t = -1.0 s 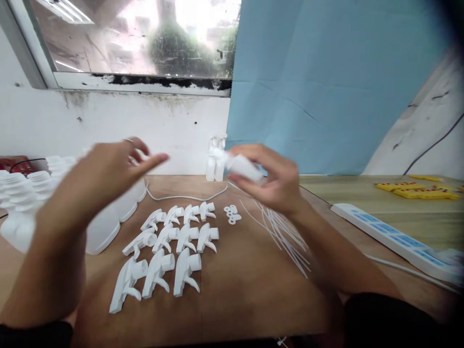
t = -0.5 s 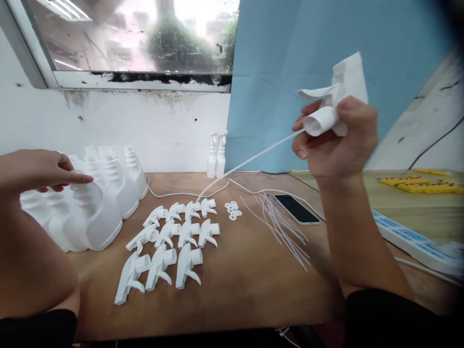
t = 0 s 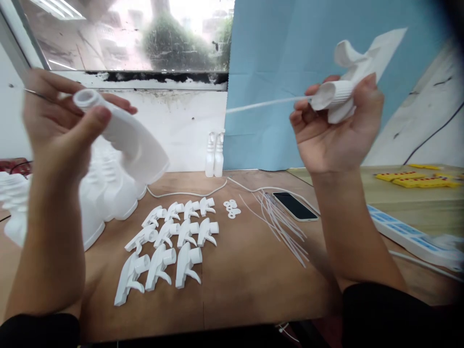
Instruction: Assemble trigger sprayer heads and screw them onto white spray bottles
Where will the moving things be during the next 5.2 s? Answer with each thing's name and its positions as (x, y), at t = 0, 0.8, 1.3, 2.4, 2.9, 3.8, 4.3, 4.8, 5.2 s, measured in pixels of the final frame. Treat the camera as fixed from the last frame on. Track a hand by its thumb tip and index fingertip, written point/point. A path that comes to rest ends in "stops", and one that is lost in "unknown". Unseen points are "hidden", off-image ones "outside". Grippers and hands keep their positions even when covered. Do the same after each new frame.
white trigger sprayer head with dip tube: (357, 75) (321, 93) (269, 127) (230, 174) (231, 175) stops
white spray bottle: (130, 141) (162, 180) (196, 195) (226, 235) (226, 236) (227, 237) (224, 239) stops
left hand: (126, 116)/(100, 100) (188, 160)/(185, 154) (210, 173)/(215, 169) (231, 199)/(222, 162) (220, 180)/(222, 166) stops
right hand: (374, 71)/(330, 83) (314, 99)/(300, 106) (256, 151)/(249, 141) (231, 197)/(243, 179) (238, 205)/(226, 187) (241, 210)/(212, 185) (239, 195)/(225, 201) (238, 194)/(223, 201) (244, 189)/(222, 199)

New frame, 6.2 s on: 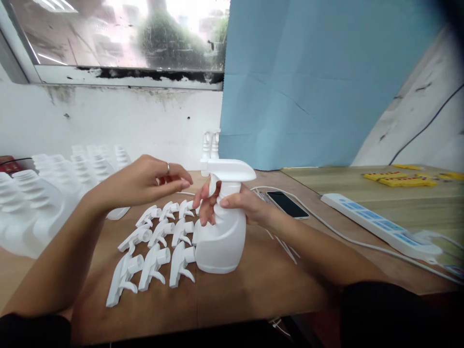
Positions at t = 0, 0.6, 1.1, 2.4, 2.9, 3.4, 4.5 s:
white trigger sprayer head with dip tube: (229, 173) (232, 170) (228, 103) (199, 139) stops
white spray bottle: (221, 237) (225, 234) (214, 153) (197, 160) stops
white trigger sprayer head: (200, 230) (200, 230) (200, 230) (200, 230) (200, 230) (207, 228) (213, 237)
small white ring gasket: hidden hidden (227, 214) (227, 214) (227, 214) (226, 213) (214, 229)
left hand: (186, 188)/(192, 190) (197, 235)/(205, 228) (205, 167)/(198, 160) (199, 161)/(195, 160) (209, 214)/(210, 211) (206, 245)/(216, 237) (213, 244)/(216, 224)
right hand: (221, 204)/(206, 197) (225, 202)/(205, 189) (247, 162)/(254, 124) (254, 216)/(249, 219) (238, 221)/(221, 205) (235, 220)/(220, 212) (224, 234)/(214, 233)

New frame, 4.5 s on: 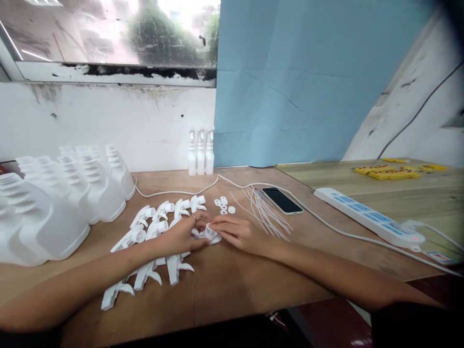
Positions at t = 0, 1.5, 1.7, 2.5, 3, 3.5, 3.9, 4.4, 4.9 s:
white trigger sprayer head: (209, 235) (210, 240) (211, 241) (211, 241) (211, 242) stops
thin white dip tube: hidden hidden hidden (241, 173) (216, 174) (216, 182) (222, 185) (221, 184) (203, 187)
left hand: (209, 242)/(212, 222) (208, 251)/(210, 234) (207, 251)/(211, 235) (208, 253)/(212, 233) (211, 254)/(204, 243) (210, 254)/(203, 244) (211, 254)/(208, 243) (210, 253)/(213, 241) (211, 255)/(212, 249)
right hand: (220, 232)/(209, 231) (220, 248)/(213, 234) (231, 211)/(227, 211) (244, 181)/(246, 182) (204, 187)/(218, 205) (204, 195)/(217, 213) (210, 196)/(217, 216) (210, 198)/(218, 217) (198, 204)/(209, 221)

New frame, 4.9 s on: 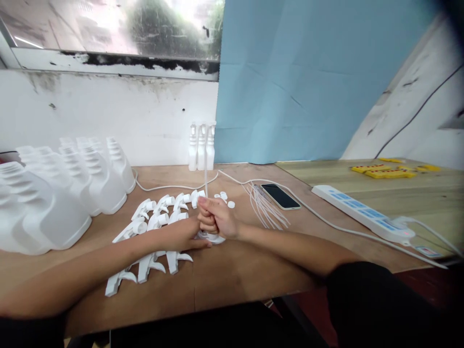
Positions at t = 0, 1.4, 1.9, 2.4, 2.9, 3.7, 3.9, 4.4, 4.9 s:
white trigger sprayer head: (212, 238) (219, 180) (224, 170) (295, 102) (311, 95) (229, 126) (217, 144) (209, 149) (204, 154)
white spray bottle: (51, 210) hidden hidden (142, 175) (143, 201) (202, 190) (209, 199) (205, 206) (203, 207)
thin white dip tube: (206, 181) hidden hidden (220, 129) (226, 114) hidden hidden hidden hidden
right hand: (200, 196)/(211, 214) (220, 186)/(211, 180) (223, 179)/(219, 174) (293, 104)/(266, 113) (325, 96)/(275, 102) (221, 141)/(225, 138) (211, 159)/(218, 158) (207, 163)/(204, 153) (199, 167)/(196, 166)

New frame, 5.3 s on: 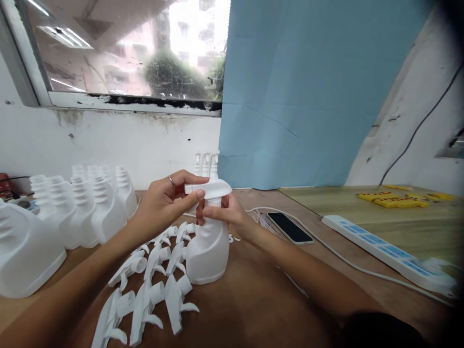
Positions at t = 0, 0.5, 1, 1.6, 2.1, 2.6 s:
white trigger sprayer head: (210, 190) (209, 189) (209, 189) (215, 189) (215, 189) (172, 140)
white spray bottle: (208, 249) (210, 249) (210, 248) (217, 252) (217, 253) (186, 182)
left hand: (206, 192)/(208, 184) (204, 188)/(209, 181) (205, 188)/(207, 181) (184, 177)/(186, 174) (193, 271)/(197, 256) (185, 190)/(174, 191)
right hand: (206, 210)/(203, 203) (206, 202)/(205, 191) (208, 202)/(202, 199) (196, 208)/(204, 209) (194, 208)/(199, 206) (234, 185)/(233, 174)

